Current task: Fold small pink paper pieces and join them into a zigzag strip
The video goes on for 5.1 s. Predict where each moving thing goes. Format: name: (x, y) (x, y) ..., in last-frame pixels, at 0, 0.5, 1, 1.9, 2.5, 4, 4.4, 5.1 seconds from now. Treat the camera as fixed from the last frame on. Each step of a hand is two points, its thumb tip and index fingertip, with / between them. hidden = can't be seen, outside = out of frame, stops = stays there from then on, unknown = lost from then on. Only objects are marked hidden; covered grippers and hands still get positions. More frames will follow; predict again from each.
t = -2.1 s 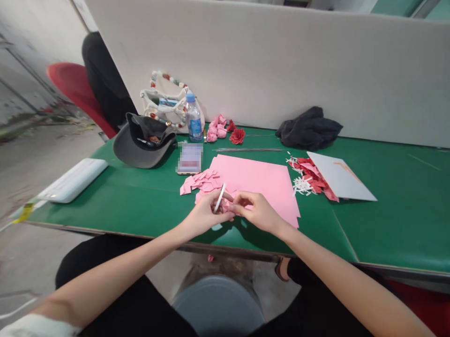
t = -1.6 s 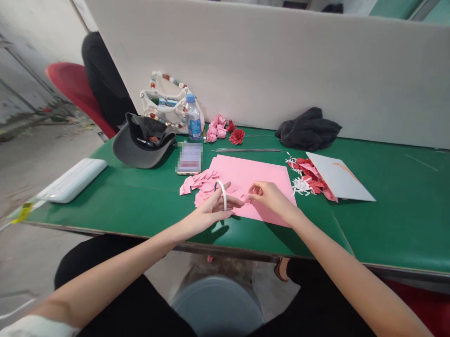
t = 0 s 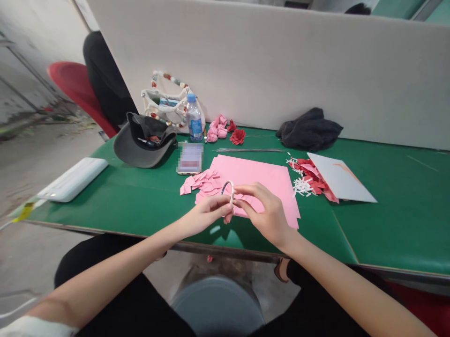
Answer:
white tape roll: (229, 194) (229, 194) (229, 195) (196, 159) (212, 183) (215, 189) (215, 189) (216, 192)
left hand: (236, 206)/(235, 217) (236, 206)/(236, 218) (232, 202)/(237, 209) (197, 163)/(203, 170) (227, 194)/(225, 178) (231, 202)/(226, 187) (231, 202)/(227, 188) (234, 205)/(228, 191)
right hand: (239, 201)/(233, 192) (243, 198)/(237, 191) (244, 197)/(237, 194) (249, 189)/(243, 171) (241, 196)/(237, 176) (237, 202)/(239, 182) (238, 201)/(239, 183) (235, 203)/(238, 186)

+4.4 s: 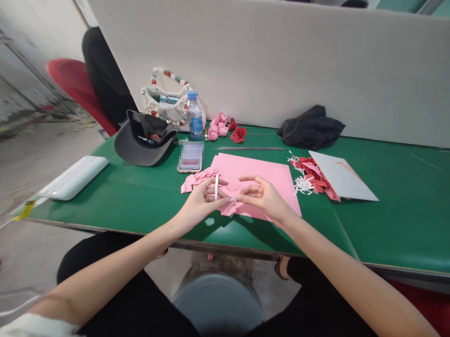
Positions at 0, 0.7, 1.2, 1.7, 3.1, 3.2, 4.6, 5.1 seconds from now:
right hand: (240, 199)/(240, 181) (236, 201)/(239, 184) (237, 201)/(236, 186) (240, 199)/(233, 195) (248, 187)/(247, 176) (267, 171)/(267, 161) (315, 170)/(308, 167) (271, 180)/(268, 168)

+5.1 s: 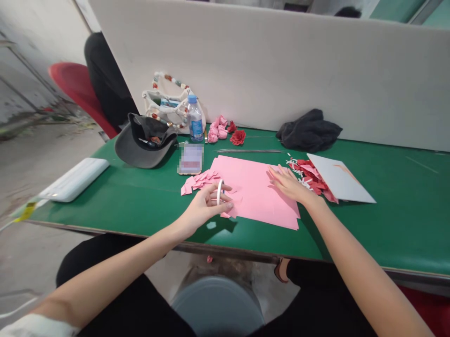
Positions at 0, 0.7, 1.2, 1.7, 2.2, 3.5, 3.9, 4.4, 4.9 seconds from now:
white tape roll: (220, 192) (220, 192) (218, 191) (217, 191) (215, 190) (215, 189) (212, 187) (211, 182) (219, 196)
small folded pink paper piece: (236, 198) (236, 199) (234, 200) (234, 199) (231, 200) (229, 200) (226, 196) (228, 195) (231, 200)
left hand: (234, 206)/(231, 192) (235, 206)/(233, 192) (233, 204)/(229, 190) (232, 204)/(227, 190) (231, 200)/(226, 189) (232, 201)/(227, 190) (229, 195)/(225, 188) (223, 193)/(222, 176) (233, 198)/(232, 186)
right hand: (270, 182)/(267, 170) (259, 179)/(255, 177) (241, 195)/(236, 196) (241, 200)/(235, 198) (236, 202)/(231, 200) (230, 206)/(235, 215) (239, 193)/(232, 195) (238, 192)/(234, 192) (240, 207)/(232, 208)

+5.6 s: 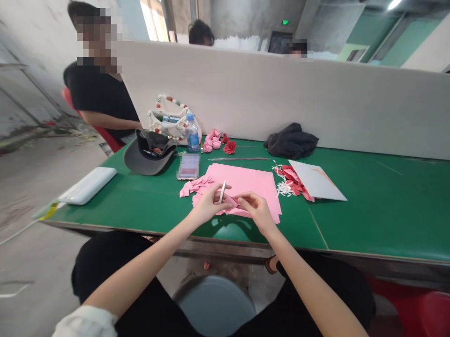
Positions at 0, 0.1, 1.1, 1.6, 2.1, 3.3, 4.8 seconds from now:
white tape roll: (223, 192) (224, 190) (224, 186) (225, 191) (224, 190) (214, 178) (218, 191)
left hand: (234, 207)/(231, 190) (235, 205)/(233, 188) (230, 197)/(233, 182) (235, 201)/(240, 190) (233, 196)/(235, 200) (216, 185)/(219, 190) (231, 198)/(225, 187)
right hand: (238, 201)/(236, 199) (240, 198)/(237, 196) (240, 199)/(241, 198) (237, 193)/(231, 186) (236, 191)/(235, 179) (246, 196)/(246, 198) (237, 198)/(241, 185)

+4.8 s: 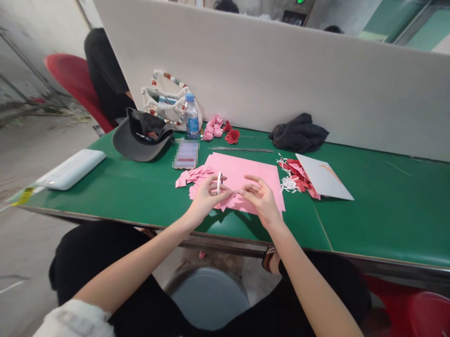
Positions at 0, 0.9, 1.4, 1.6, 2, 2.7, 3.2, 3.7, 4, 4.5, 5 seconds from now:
left hand: (234, 193)/(227, 180) (237, 196)/(230, 183) (232, 191)/(226, 181) (236, 195)/(229, 182) (235, 194)/(229, 183) (236, 198)/(231, 184) (235, 197)/(230, 185) (235, 195)/(230, 184) (239, 199)/(234, 186) (236, 196)/(234, 187) (236, 194)/(232, 180)
right hand: (241, 193)/(245, 178) (242, 192)/(247, 180) (250, 184)/(252, 179) (239, 193)/(243, 182) (241, 193)/(241, 188) (240, 193)/(242, 184) (272, 178)/(274, 171) (289, 174)/(288, 172) (244, 195)/(241, 196) (239, 200)/(241, 200) (236, 199)/(236, 203)

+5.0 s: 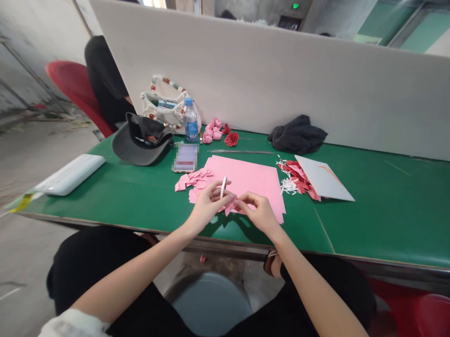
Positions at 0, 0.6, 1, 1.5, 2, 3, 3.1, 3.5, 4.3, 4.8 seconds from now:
white tape roll: (223, 188) (223, 185) (228, 193) (229, 193) (233, 192) (209, 187) stops
left hand: (235, 197)/(232, 183) (233, 193)/(232, 181) (239, 201)/(243, 195) (241, 203)/(247, 202) (237, 201)/(242, 202) unknown
right hand: (235, 203)/(235, 206) (242, 198)/(242, 202) (245, 198)/(239, 185) (243, 202)/(236, 191) (248, 198)/(246, 192) (242, 201)/(247, 182) (241, 200)/(248, 181) (238, 202)/(246, 180) (241, 199)/(248, 188) (242, 198)/(249, 189)

